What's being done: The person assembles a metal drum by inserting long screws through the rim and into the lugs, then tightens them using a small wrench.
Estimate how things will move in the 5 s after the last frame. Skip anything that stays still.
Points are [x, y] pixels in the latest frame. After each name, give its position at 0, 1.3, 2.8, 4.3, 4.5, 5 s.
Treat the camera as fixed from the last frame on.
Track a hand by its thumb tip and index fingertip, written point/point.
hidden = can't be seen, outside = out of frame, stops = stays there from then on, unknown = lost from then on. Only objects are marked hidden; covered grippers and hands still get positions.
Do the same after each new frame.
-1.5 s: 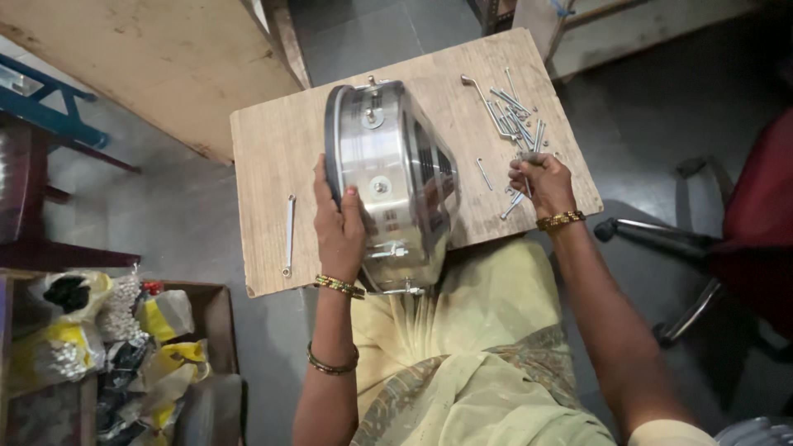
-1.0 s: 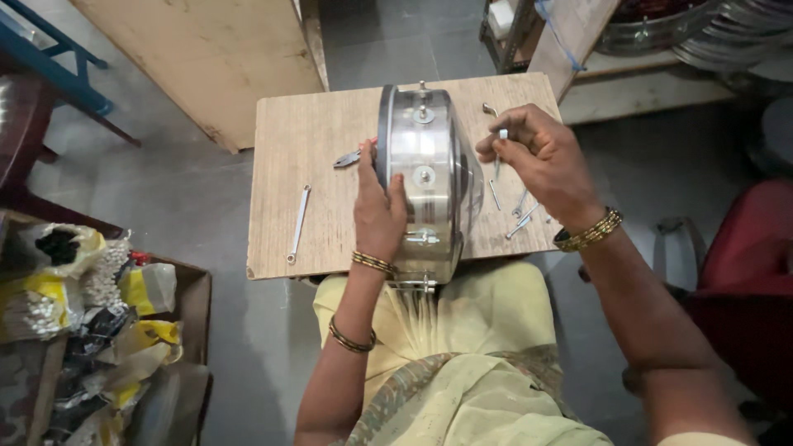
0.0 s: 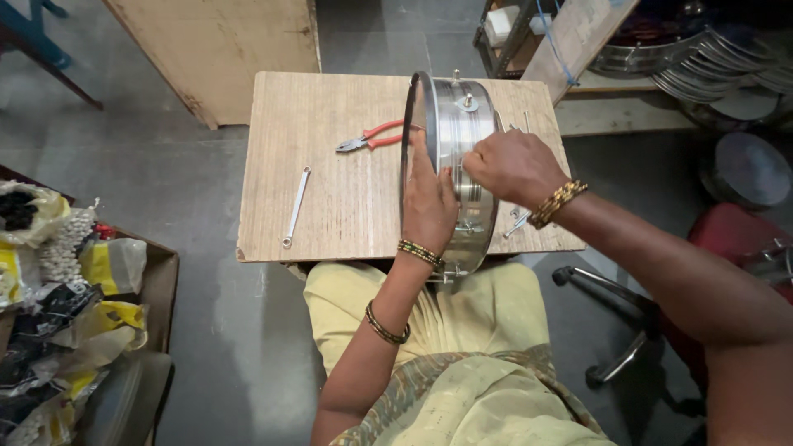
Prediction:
steel drum with black rim: [454, 177] [457, 184] [465, 178] [482, 171] [483, 171] [476, 174]
hooked tension bolt: hidden [432, 146] [448, 174] stops
right hand: [471, 157]/[494, 175] [439, 149]/[419, 130] [578, 194]/[575, 187] [494, 247]/[488, 226] [518, 236]/[513, 229] [561, 218]/[558, 216]

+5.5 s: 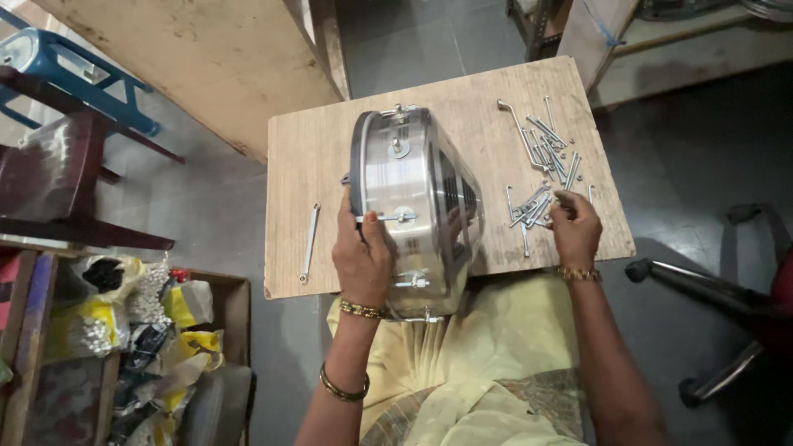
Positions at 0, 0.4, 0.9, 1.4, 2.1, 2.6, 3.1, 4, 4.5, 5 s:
steel drum with black rim: [414, 211] [403, 215] stops
small steel nut: [554, 202] [435, 216] [410, 208] [412, 207] [416, 207] [412, 204] stops
right hand: [552, 205]/[556, 193] [441, 224]/[438, 206] [410, 217]/[409, 198] [410, 212]/[413, 198] [415, 214]/[421, 200] [413, 205]/[420, 194] [415, 210]/[422, 197] [414, 200]/[418, 195] [411, 206]/[416, 192] [410, 208]/[410, 196]

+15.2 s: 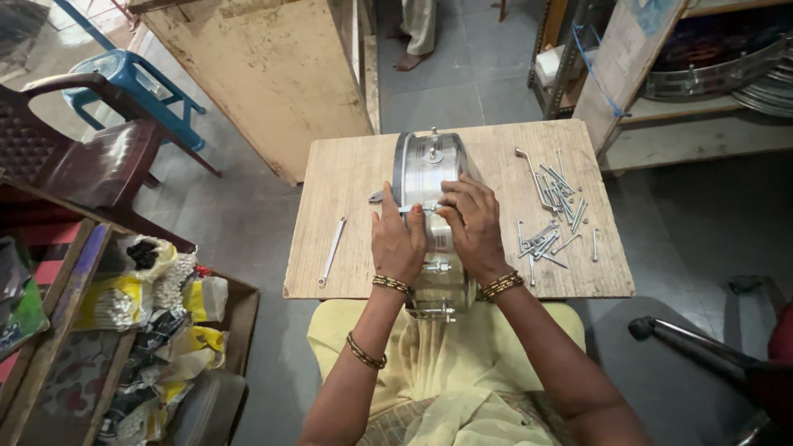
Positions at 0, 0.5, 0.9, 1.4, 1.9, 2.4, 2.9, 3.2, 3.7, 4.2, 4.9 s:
steel drum with black rim: [434, 222] [431, 219] [428, 221] [428, 219] [428, 224] [435, 238] [438, 242] [444, 276] [435, 257] [447, 251] [443, 246]
hooked tension bolt: [419, 208] [417, 206] [419, 208] [420, 211] [416, 239] [413, 301] [431, 327] [432, 330] [425, 321] [432, 325] [422, 320]
small steel nut: [437, 207] [436, 206] [436, 209] [439, 210] [434, 241] [438, 302] [453, 327] hidden hidden hidden [446, 322]
left hand: [420, 206]/[383, 183] [415, 206]/[384, 180] [415, 208]/[385, 183] [416, 211]/[386, 185] [395, 228]/[387, 203] [397, 220]/[392, 199] [423, 250]/[408, 227] [435, 259]/[421, 236] [431, 250]/[418, 219] [430, 250]/[428, 237] [417, 244]/[414, 223]
right hand: [440, 210]/[443, 202] [439, 210]/[441, 200] [436, 213]/[441, 200] [439, 211]/[444, 203] [437, 240]/[439, 233] [476, 293]/[471, 284] [445, 183]/[425, 172] [355, 209]/[336, 163] [353, 225]/[336, 180] [355, 246]/[346, 212] [592, 31]/[529, 34]

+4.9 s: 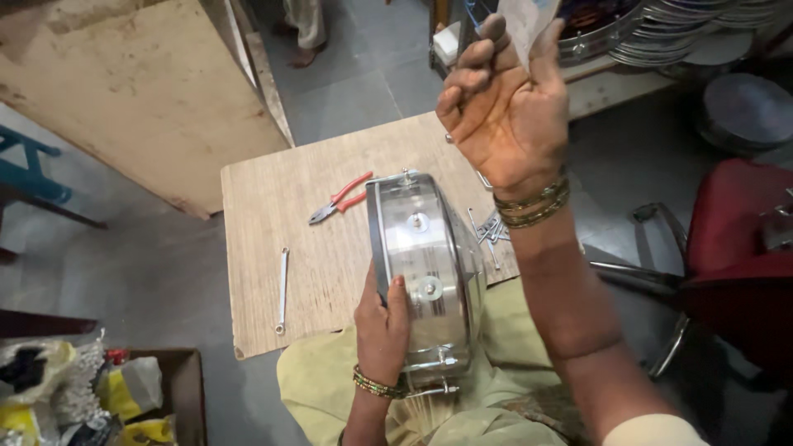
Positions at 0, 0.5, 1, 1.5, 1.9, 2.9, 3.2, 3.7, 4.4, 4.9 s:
steel drum with black rim: [424, 275] [425, 281] [427, 284] [428, 284] [444, 291] [407, 259] [396, 243] [396, 242] [425, 235] [405, 239]
hooked tension bolt: [425, 365] [428, 369] [428, 370] [433, 372] [440, 401] [412, 364] [412, 338] [418, 332] [437, 332] [415, 325]
small steel nut: [451, 361] [453, 364] [453, 366] hidden hidden hidden [435, 329] [439, 324] [453, 329] [431, 321]
left hand: [397, 281]/[384, 255] [396, 285]/[383, 258] [399, 285]/[381, 255] [401, 288]/[383, 254] [432, 284]/[403, 240] [371, 266]/[340, 239] [359, 239]/[334, 217] [377, 281]/[340, 252] [400, 277]/[370, 245] [376, 268]/[347, 235]
right hand: [559, 25]/[500, 35] [565, 29]/[532, 22] [505, 156]/[478, 167] [463, 280]/[449, 286] [437, 290]/[426, 297] [445, 281]/[438, 286] [486, 268]/[480, 270] [520, 251]/[520, 246] [503, 241]/[516, 244] [522, 243]/[525, 241]

